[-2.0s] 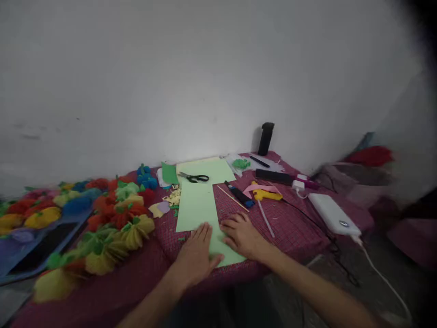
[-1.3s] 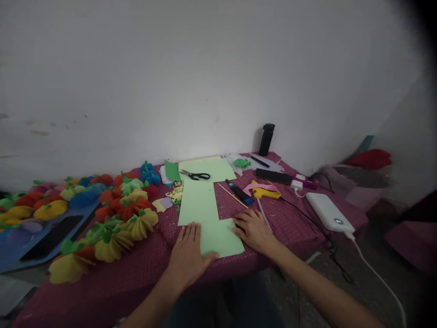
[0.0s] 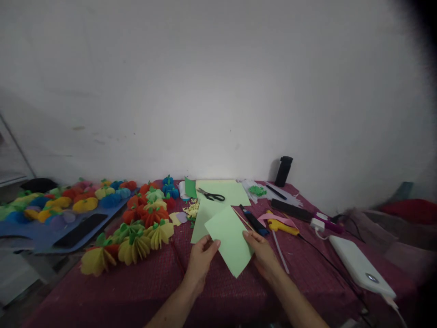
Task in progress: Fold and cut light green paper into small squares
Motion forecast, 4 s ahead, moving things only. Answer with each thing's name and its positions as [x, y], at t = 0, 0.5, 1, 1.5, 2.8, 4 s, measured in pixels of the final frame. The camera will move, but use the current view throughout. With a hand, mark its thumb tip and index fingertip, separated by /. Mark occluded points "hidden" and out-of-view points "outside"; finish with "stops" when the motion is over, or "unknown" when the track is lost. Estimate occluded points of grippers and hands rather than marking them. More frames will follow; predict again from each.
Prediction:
light green paper sheet: [229, 241] [234, 252] [237, 243] [239, 241] [236, 252] [242, 263]
left hand: [219, 240]/[219, 233] [223, 242]/[224, 250] [226, 260]/[232, 269] [227, 261]/[230, 275] [226, 236]/[228, 234] [231, 244]/[233, 243]

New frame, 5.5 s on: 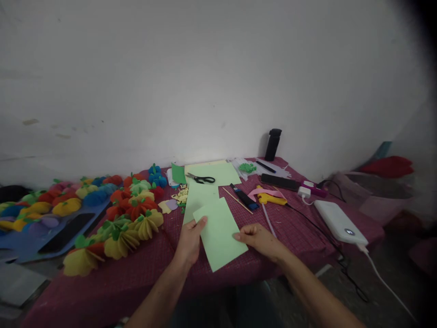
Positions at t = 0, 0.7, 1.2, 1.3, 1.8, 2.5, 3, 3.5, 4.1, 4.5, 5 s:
light green paper sheet: [220, 233] [225, 238] [233, 251] [235, 251] [237, 251] [231, 247] [233, 246] [236, 251] [224, 238] [218, 230] [215, 233]
left hand: [207, 218]/[210, 216] [213, 221]/[217, 221] [222, 230]/[228, 231] [222, 230]/[228, 232] [218, 228]/[224, 229] [216, 228]/[221, 224] [221, 231]/[226, 229] [224, 233]/[229, 233] [212, 223]/[216, 225] [208, 217]/[208, 221] [203, 221]/[202, 231]
right hand: [237, 237]/[246, 249] [240, 227]/[237, 231] [236, 220]/[233, 225] [236, 219]/[233, 225] [237, 218]/[236, 225] [241, 231]/[248, 242] [245, 221]/[246, 231] [244, 214]/[247, 224] [234, 218]/[234, 229] [230, 229]/[233, 237] [233, 234]/[228, 232]

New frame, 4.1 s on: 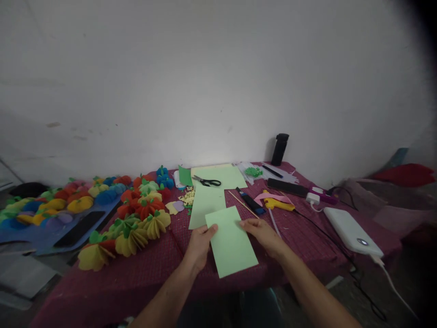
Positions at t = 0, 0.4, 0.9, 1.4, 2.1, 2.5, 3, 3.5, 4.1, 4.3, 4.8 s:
light green paper sheet: [231, 241] [224, 233] [221, 235] [220, 239] stops
blue and black utility knife: [251, 202] [251, 202] [251, 202] [251, 202] [251, 202] [251, 202] [250, 201] [256, 194] [274, 256] [272, 262] [262, 282]
left hand: [219, 224]/[223, 227] [214, 218]/[215, 223] [209, 223]/[208, 233] [230, 233]/[233, 217] [237, 229]/[227, 211] [229, 216]/[218, 204] [238, 226]/[229, 213] [225, 248]/[230, 228] [217, 273]/[223, 244] [218, 263]/[223, 255] [216, 247]/[221, 243]
right hand: [241, 221]/[240, 232] [236, 232]/[239, 240] [239, 238]/[234, 235] [237, 244]/[234, 248] [245, 267]/[236, 253] [251, 282]/[241, 266] [249, 206]/[250, 201] [261, 201]/[258, 194] [276, 256]/[268, 255] [273, 266]/[264, 257] [275, 297]/[259, 271]

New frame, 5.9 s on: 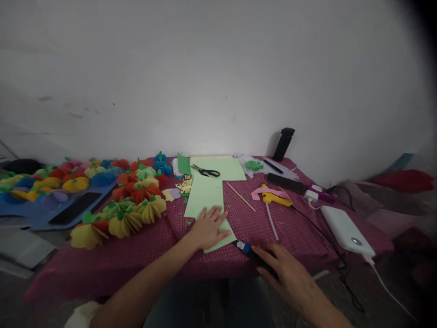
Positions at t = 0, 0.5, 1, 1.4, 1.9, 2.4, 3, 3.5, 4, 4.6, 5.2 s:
blue and black utility knife: [257, 259] [258, 256] [258, 252] [255, 249] [253, 246] [251, 242] [249, 237] [246, 233] [248, 231] [247, 229] [244, 225]
right hand: [263, 267]/[253, 248] [265, 264]/[254, 246] [265, 261]/[255, 243] [261, 258]/[251, 240] [260, 253]/[250, 237] [256, 248]/[247, 233] [252, 243]/[244, 229] [250, 239]/[242, 226] [252, 238]/[244, 225] [249, 234]/[242, 221] [246, 230]/[240, 218]

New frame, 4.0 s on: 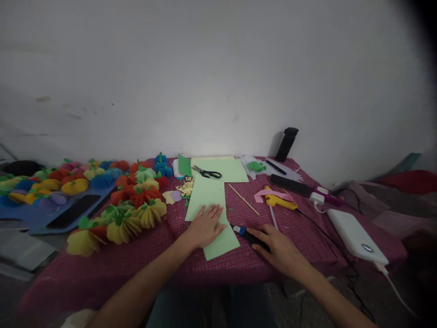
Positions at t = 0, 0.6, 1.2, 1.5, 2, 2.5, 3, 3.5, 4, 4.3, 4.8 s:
blue and black utility knife: [253, 238] [249, 234] [245, 230] [240, 227] [239, 224] [237, 221] [237, 218] [236, 216] [245, 208] [262, 225] [262, 225]
right hand: [257, 245]/[248, 231] [254, 240]/[246, 227] [251, 236]/[244, 223] [245, 233]/[238, 220] [245, 230]/[238, 217] [244, 228]/[238, 216] [243, 225]/[238, 214] [243, 223]/[238, 211] [248, 212]/[249, 204] [224, 211]/[223, 202] [214, 215]/[216, 203]

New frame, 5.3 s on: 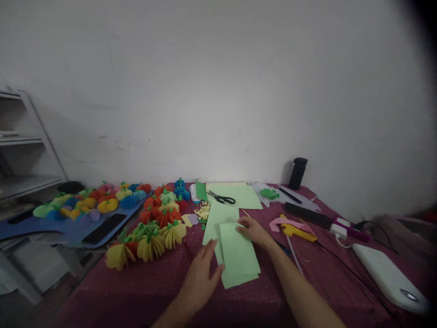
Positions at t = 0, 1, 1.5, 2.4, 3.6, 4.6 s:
light green paper sheet: [238, 249] [231, 223] [234, 229] [227, 223] [225, 229] [230, 235]
left hand: [221, 266]/[217, 242] [226, 218]/[227, 219] [223, 222]/[227, 223] [224, 219]/[217, 207] [224, 221]/[224, 225] [228, 225]/[225, 232]
right hand: [238, 228]/[236, 226] [239, 221]/[236, 224] [244, 222]/[243, 222] [238, 224]/[237, 214] [236, 232]/[234, 218] [236, 230]/[233, 222]

